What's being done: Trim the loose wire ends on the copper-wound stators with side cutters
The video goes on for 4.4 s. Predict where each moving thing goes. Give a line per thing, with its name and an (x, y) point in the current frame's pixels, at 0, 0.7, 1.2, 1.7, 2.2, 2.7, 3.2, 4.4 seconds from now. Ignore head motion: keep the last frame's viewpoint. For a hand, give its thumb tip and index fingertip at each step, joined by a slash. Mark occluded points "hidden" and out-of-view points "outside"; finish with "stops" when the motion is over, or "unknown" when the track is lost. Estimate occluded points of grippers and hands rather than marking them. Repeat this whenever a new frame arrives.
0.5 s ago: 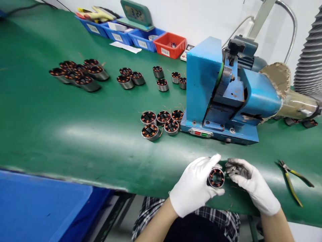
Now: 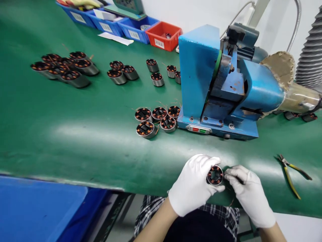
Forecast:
copper-wound stator: (215, 175) (213, 176) (212, 175) (213, 177) (220, 179) (217, 177) (215, 175) (228, 181)
left hand: (222, 189)/(220, 164) (220, 190)/(220, 170) (216, 186)/(219, 164) (219, 201)/(219, 162) (223, 190)/(227, 161) (222, 180)/(225, 184) (221, 186)/(223, 164) (229, 186)/(239, 178)
right hand: (230, 173)/(227, 176) (230, 161)/(228, 163) (216, 191)/(213, 191) (260, 175)/(251, 169) (222, 182)/(217, 174) (245, 170)/(245, 177) (230, 177)/(222, 172) (244, 180)/(238, 178)

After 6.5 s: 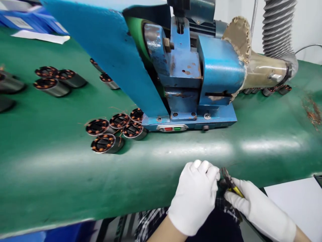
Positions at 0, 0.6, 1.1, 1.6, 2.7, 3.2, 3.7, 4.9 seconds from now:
copper-wound stator: hidden hidden hidden hidden (213, 185) (218, 194) hidden (209, 192)
yellow-handled side cutters: (233, 188) (230, 189) (248, 160) (311, 116) (283, 168) (283, 168) (283, 168) (251, 155)
left hand: (210, 180)/(216, 182) (212, 179)/(215, 181) (198, 162)/(198, 158) unknown
right hand: (225, 194)/(218, 190) (220, 193)/(218, 195) (245, 148)/(237, 149) (302, 113)/(298, 111) (227, 185)/(218, 168) (267, 178)/(256, 195) (277, 185)/(254, 184) (246, 161)/(250, 143)

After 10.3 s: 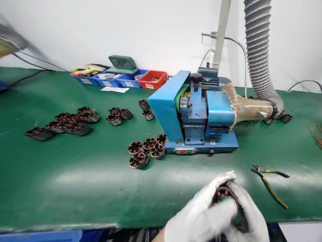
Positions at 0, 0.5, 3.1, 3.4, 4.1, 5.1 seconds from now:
copper-wound stator: (224, 200) (236, 199) hidden hidden hidden hidden
copper-wound stator: (138, 161) (138, 161) (131, 167) (165, 183) (202, 190) (201, 189)
left hand: (231, 195)/(234, 180) (225, 184)/(222, 176) (149, 174)/(140, 163) (167, 189)/(167, 185) (206, 202)/(204, 180) (209, 197)/(205, 182)
right hand: (217, 215)/(226, 187) (228, 202)/(243, 185) unknown

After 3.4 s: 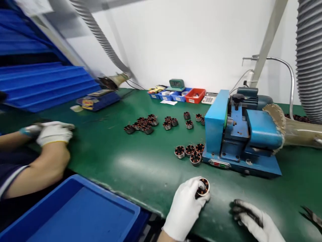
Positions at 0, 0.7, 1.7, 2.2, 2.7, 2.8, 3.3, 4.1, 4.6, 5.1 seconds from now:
copper-wound stator: (203, 188) (237, 207) (237, 206) (238, 207) (239, 209) (239, 208) (239, 208) (238, 208) (236, 204) (236, 206)
left hand: (202, 193)/(203, 190) (240, 224)/(239, 198) (244, 220)/(240, 201) (246, 226)/(242, 201) (248, 225)/(243, 198) (248, 225)/(243, 198) (247, 227)/(243, 198) (242, 225)/(245, 199) (246, 221)/(242, 194) (244, 221)/(243, 199)

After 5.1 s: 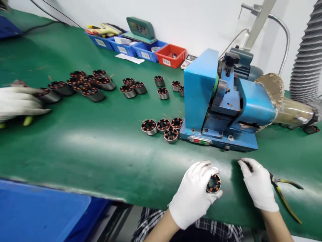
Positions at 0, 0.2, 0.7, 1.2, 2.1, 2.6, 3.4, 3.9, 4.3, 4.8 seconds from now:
copper-wound stator: (213, 184) (213, 183) (213, 183) (212, 182) (212, 182) (212, 181) (220, 184) (216, 182) (212, 180) (221, 189)
left hand: (218, 193)/(219, 175) (217, 190)/(220, 173) (217, 190)/(218, 174) (217, 188)/(218, 172) (215, 187)/(215, 172) (218, 190)/(216, 173) (218, 187)/(226, 182) (223, 184)/(224, 190) (220, 191)/(221, 169) (221, 195)/(227, 185)
right hand: (239, 163)/(238, 163) (240, 186)/(239, 167) (227, 179)/(226, 186) (234, 189)/(220, 175) (221, 192)/(218, 184) (251, 184)/(238, 182) (224, 185)/(221, 194) (245, 181)/(241, 178) (229, 184)/(220, 180) (232, 186)/(234, 199)

